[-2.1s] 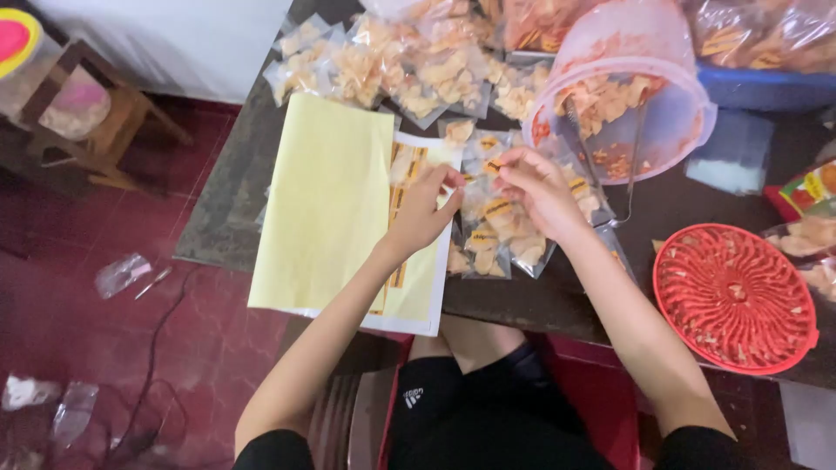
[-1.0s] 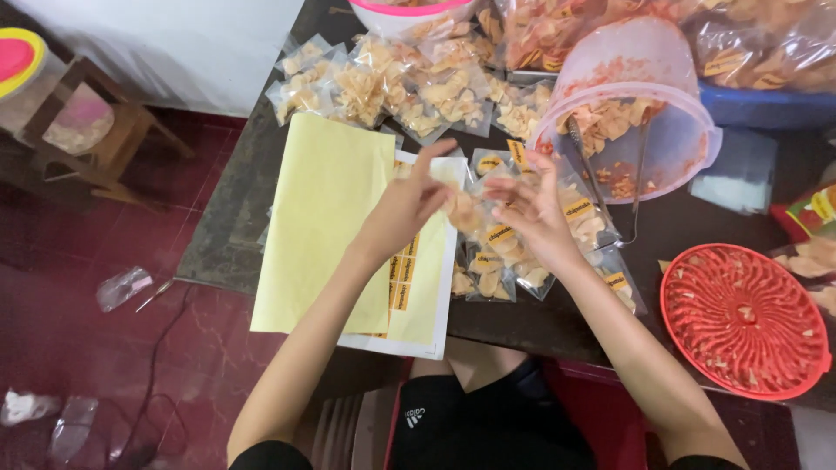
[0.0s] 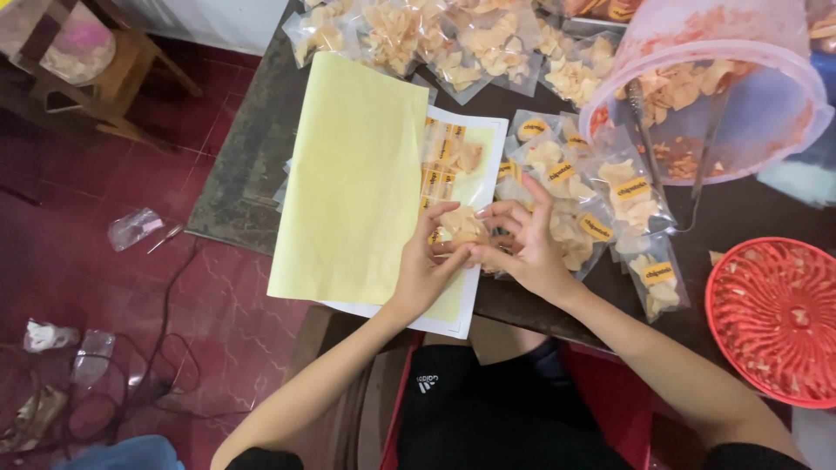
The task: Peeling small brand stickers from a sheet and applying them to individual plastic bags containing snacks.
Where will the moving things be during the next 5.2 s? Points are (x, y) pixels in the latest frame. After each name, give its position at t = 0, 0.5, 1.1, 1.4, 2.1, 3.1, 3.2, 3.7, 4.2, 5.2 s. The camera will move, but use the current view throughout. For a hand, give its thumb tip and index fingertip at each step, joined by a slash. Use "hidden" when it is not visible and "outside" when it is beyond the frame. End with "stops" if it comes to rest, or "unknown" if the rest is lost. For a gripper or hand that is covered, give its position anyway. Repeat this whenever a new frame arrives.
orange brand sticker: (517, 174) (517, 165) (520, 165) (517, 165) (506, 166) (499, 169) (498, 170) (498, 172) (494, 173) (485, 179)
left hand: (466, 241)/(451, 198) (464, 240)/(459, 197) (469, 251)/(455, 197) (468, 245)/(462, 199) (473, 248)/(477, 214) (470, 247)/(472, 204) (469, 246)/(472, 206) (465, 247)/(476, 215) stops
right hand: (476, 252)/(527, 174) (485, 246)/(530, 170) (489, 241)/(533, 171) (485, 244)/(529, 171) (487, 239)/(520, 169) (479, 251)/(509, 174) (479, 252)/(507, 174) (479, 249)/(508, 175) (480, 244)/(503, 176) (485, 237)/(493, 181)

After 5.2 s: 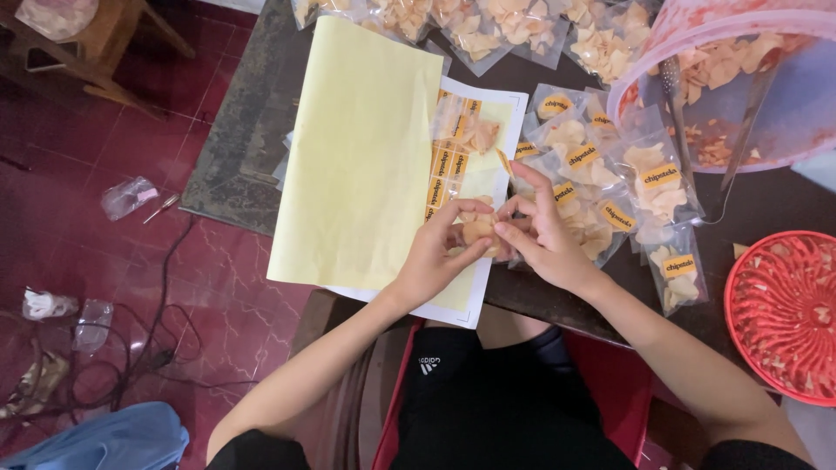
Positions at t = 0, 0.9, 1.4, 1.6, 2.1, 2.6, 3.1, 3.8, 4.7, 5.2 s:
small clear bag of chips: (478, 228) (477, 229) (479, 228) (479, 229) (483, 226) (480, 225) (476, 215) (463, 205) (489, 232) (468, 206)
orange brand sticker: (504, 162) (512, 157) (514, 157) (513, 156) (517, 155) (515, 157) (513, 158) (537, 150) (495, 225) (522, 198)
left hand: (492, 239)/(494, 206) (493, 239)/(488, 200) (489, 227)/(492, 199) (489, 229)/(490, 200) (486, 236)/(489, 208) (487, 237)/(485, 195) (484, 230)/(484, 183) (471, 219)/(459, 171) (499, 252)/(497, 192) (468, 211)/(464, 171)
right hand: (502, 225)/(513, 164) (496, 233)/(522, 161) (498, 234)/(526, 160) (498, 234)/(527, 159) (499, 234)/(528, 158) (498, 232)/(526, 160) (495, 236)/(525, 162) (508, 223)/(546, 151) (505, 225)/(501, 214) (521, 205)/(527, 189)

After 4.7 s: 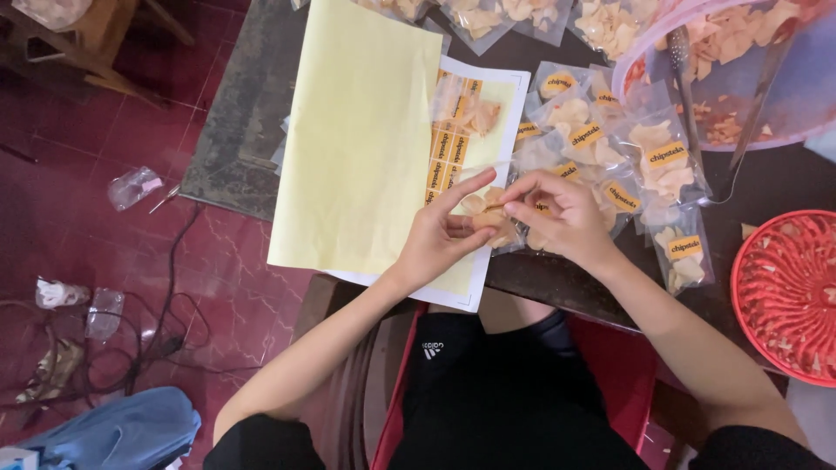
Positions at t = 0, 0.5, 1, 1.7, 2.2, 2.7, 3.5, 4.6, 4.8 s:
small clear bag of chips: (489, 214) (468, 189) (474, 196) (485, 212) (488, 219) (491, 230) (490, 214) stops
orange brand sticker: (495, 208) (523, 179) (504, 196) (506, 211) (516, 201) (526, 186) (491, 209) (487, 217) (488, 217)
left hand: (499, 234)/(496, 173) (467, 194)/(463, 153) (473, 215)/(472, 170) (485, 221)/(485, 176) (487, 227)/(487, 181) (490, 227)/(498, 195) (493, 224)/(488, 171) (495, 233)/(492, 179) (494, 232)/(492, 180)
right hand: (505, 207)/(501, 196) (522, 187)/(528, 170) (504, 210)/(497, 187) (506, 210)/(504, 198) (522, 195)/(524, 187) (536, 184)/(541, 179) (509, 208)/(507, 201) (502, 218)/(504, 190) (503, 219)/(505, 191)

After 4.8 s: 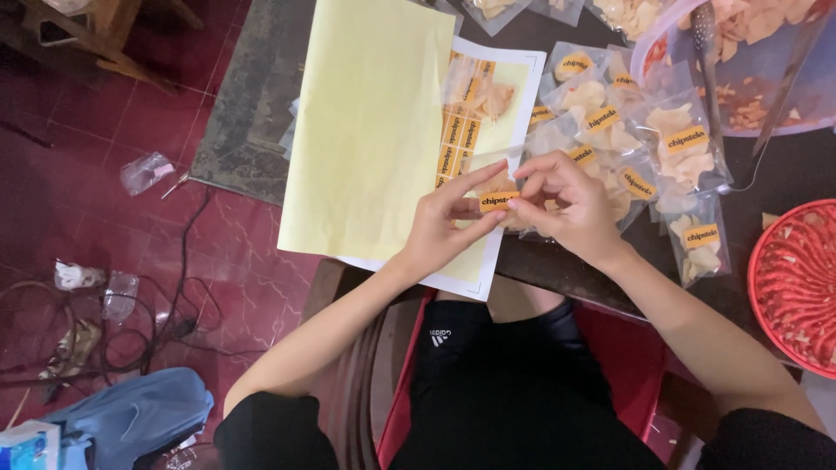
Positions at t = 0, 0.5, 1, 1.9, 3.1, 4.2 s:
left hand: (504, 216)/(503, 162) (497, 203)/(505, 163) (496, 199)/(507, 168) (498, 201)/(504, 163) (494, 197)/(507, 164) (491, 196)/(498, 179)
right hand: (514, 204)/(517, 174) (517, 198)/(523, 176) (508, 194)/(533, 152) (501, 210)/(522, 145) (517, 191)/(529, 131) (503, 203)/(500, 179)

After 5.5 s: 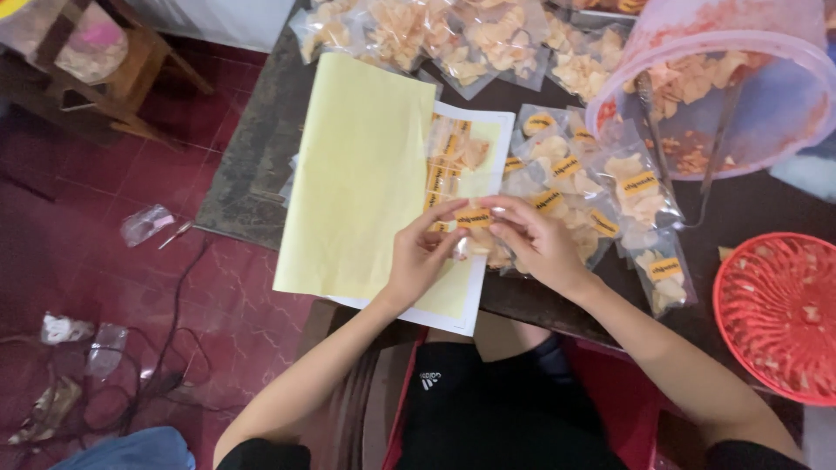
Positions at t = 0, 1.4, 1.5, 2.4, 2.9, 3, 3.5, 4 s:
small clear bag of chips: (474, 228) (515, 127) stops
orange brand sticker: (473, 218) (512, 119) stops
left hand: (465, 230)/(464, 197) (449, 211)/(502, 190) (429, 213)/(483, 175) (541, 233)/(558, 174) (392, 55)/outside (401, 37)/outside (436, 55)/outside (452, 50)/(461, 1)
right hand: (492, 227)/(480, 201) (475, 297)/(454, 267) (473, 298)/(448, 264) (504, 97)/(479, 104) outside outside outside (466, 12)/outside

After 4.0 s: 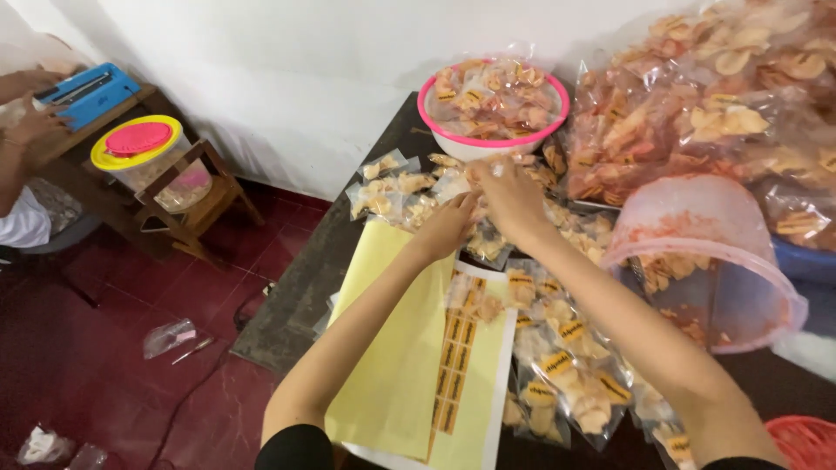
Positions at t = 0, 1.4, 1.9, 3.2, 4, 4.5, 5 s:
yellow sticker sheet: (415, 346) (415, 346) (396, 358) (395, 350) (404, 343) stops
small clear bag of chips: (491, 176) (492, 281) stops
small clear bag of chips: (456, 193) (476, 335) stops
left hand: (473, 224)/(481, 193) (443, 372)/(443, 339) (465, 468)/(441, 415) (452, 446)/(441, 408) (449, 433)/(441, 411) (439, 426)/(435, 420) (435, 414)/(431, 418)
right hand: (485, 203)/(475, 170) (459, 411)/(471, 408) (461, 459)/(463, 383) (454, 415)/(443, 388) (451, 416)/(442, 389) (460, 418)/(452, 396) (466, 423)/(455, 405)

